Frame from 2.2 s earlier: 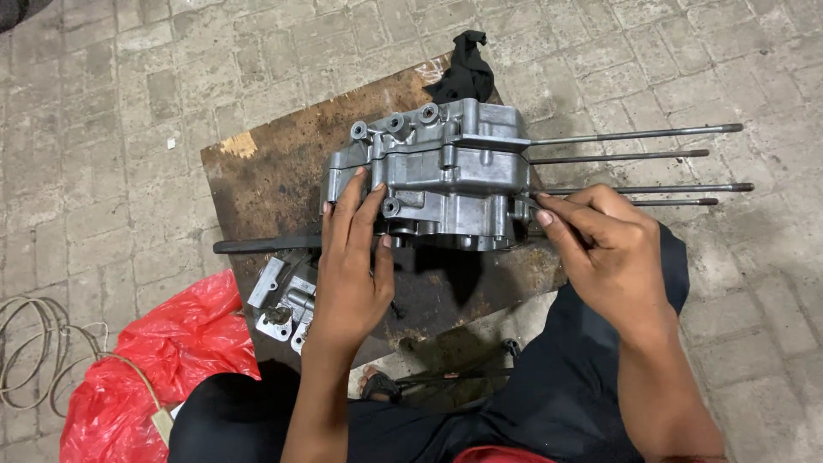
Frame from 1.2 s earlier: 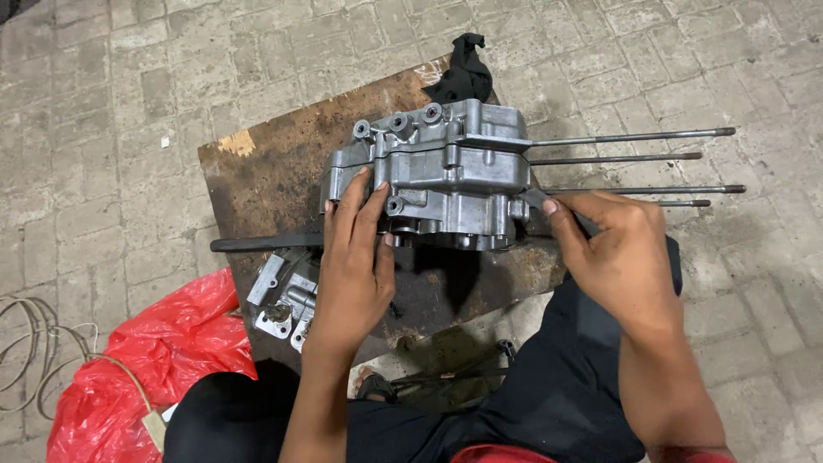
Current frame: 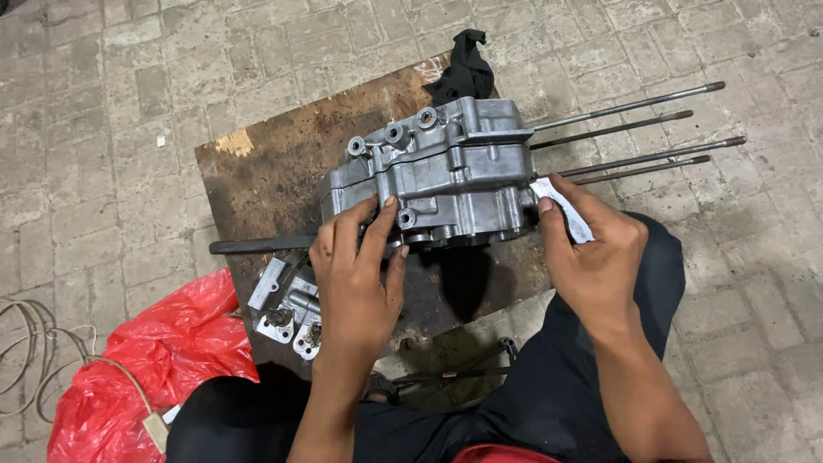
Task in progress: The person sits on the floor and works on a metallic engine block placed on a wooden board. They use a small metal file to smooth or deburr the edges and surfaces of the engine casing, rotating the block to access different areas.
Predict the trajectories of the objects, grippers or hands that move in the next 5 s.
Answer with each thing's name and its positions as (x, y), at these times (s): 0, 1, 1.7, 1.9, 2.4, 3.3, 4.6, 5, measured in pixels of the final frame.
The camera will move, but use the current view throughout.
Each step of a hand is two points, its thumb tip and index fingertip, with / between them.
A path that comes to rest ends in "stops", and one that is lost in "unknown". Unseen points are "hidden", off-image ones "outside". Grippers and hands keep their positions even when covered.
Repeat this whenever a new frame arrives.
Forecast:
small flat metal file blade: (563, 211) (557, 191) (559, 191) (550, 182) (550, 181) (545, 229) (471, 262) (465, 259)
left hand: (403, 246)/(397, 200) (414, 248)/(405, 204) (415, 248)/(409, 204) (414, 248)/(407, 204) (413, 246)/(405, 204) (439, 272)/(408, 227) (433, 296)/(419, 290) (423, 280)/(414, 260)
right hand: (549, 199)/(549, 176) (545, 186)/(542, 166) (546, 182)/(543, 163) (537, 180)/(534, 159) (538, 181)/(541, 162) (536, 233)/(534, 206) (470, 269)/(473, 260) (475, 260)/(470, 258)

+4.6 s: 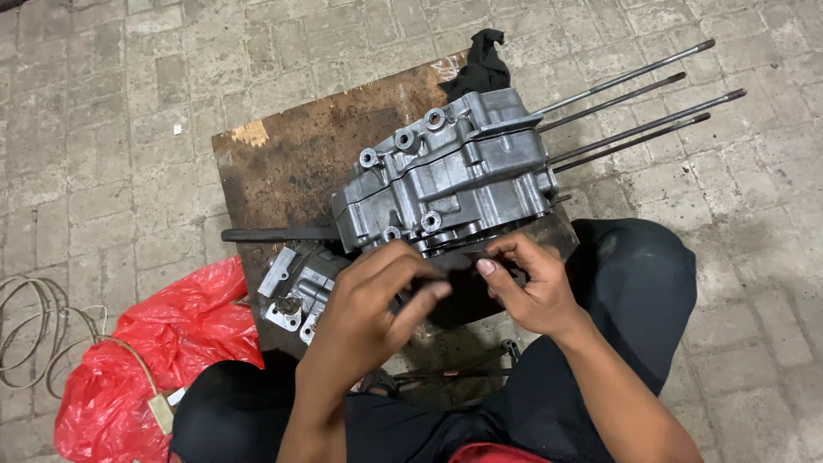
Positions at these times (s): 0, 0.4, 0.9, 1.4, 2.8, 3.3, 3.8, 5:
silver engine block with long studs: (450, 176) (450, 176) (450, 176) (442, 179) (446, 190) (443, 199) stops
small flat metal file blade: (484, 261) (479, 258) (516, 261) (552, 231) (529, 89) (539, 132) (530, 150) (528, 151)
left hand: (447, 292)/(433, 285) (438, 275)/(430, 256) (447, 272)/(433, 230) (463, 270)/(459, 224) (449, 256)/(464, 243) (452, 265)/(467, 254) stops
right hand: (483, 268)/(486, 259) (490, 259)/(485, 257) (501, 256)/(501, 247) (539, 225)/(547, 217) (498, 98)/(495, 85) (508, 150)/(508, 129) (509, 158)/(508, 147) (506, 158)/(508, 149)

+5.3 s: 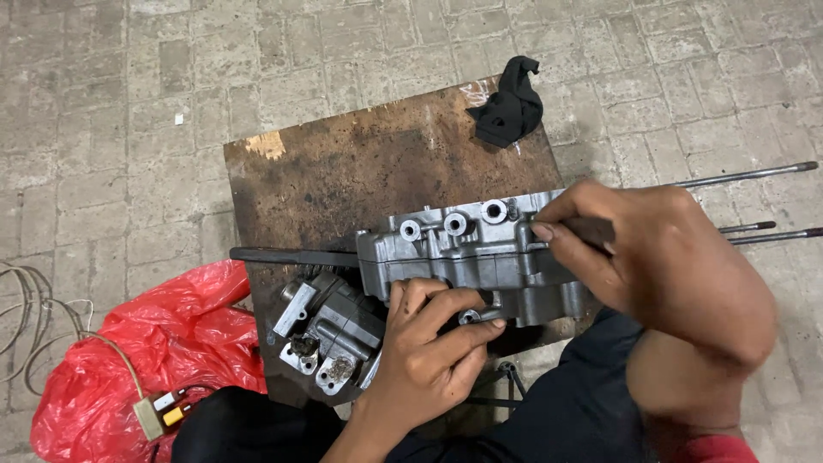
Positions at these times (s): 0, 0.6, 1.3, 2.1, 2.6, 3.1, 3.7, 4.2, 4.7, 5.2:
small flat metal file blade: (580, 229) (592, 224) (579, 218) (573, 227) (583, 213) (589, 221) (583, 230) (586, 231) (564, 277) (520, 313)
left hand: (483, 341)/(499, 332) (485, 341)/(500, 332) (483, 342)/(500, 330) (483, 341)/(499, 332) (483, 342)/(502, 333) (481, 341)/(499, 332) (477, 340)/(496, 329) (482, 342)/(498, 329) (491, 377)/(480, 309) (469, 330)/(468, 328)
right hand: (559, 243)/(561, 226) (566, 245)/(565, 226) (553, 234)/(562, 220) (552, 239)/(558, 226) (554, 219)/(565, 218) (555, 231)/(553, 220) (559, 240)/(547, 221) (558, 243)/(551, 228) (543, 298)/(537, 279) (504, 341)/(495, 312)

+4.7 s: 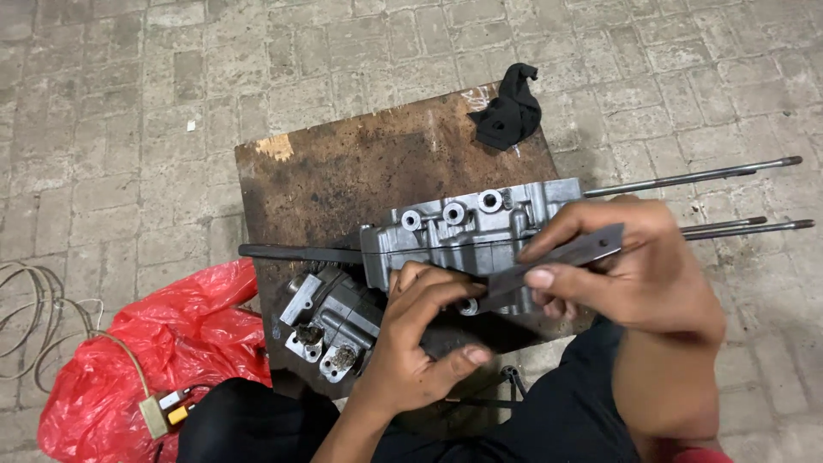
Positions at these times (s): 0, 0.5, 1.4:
small flat metal file blade: (556, 262) (514, 296) (705, 152)
left hand: (488, 356)/(478, 297) (467, 315)/(467, 315) (477, 309)/(456, 311)
right hand: (536, 283)/(530, 265) (500, 322)/(492, 295) (674, 143)/(689, 122)

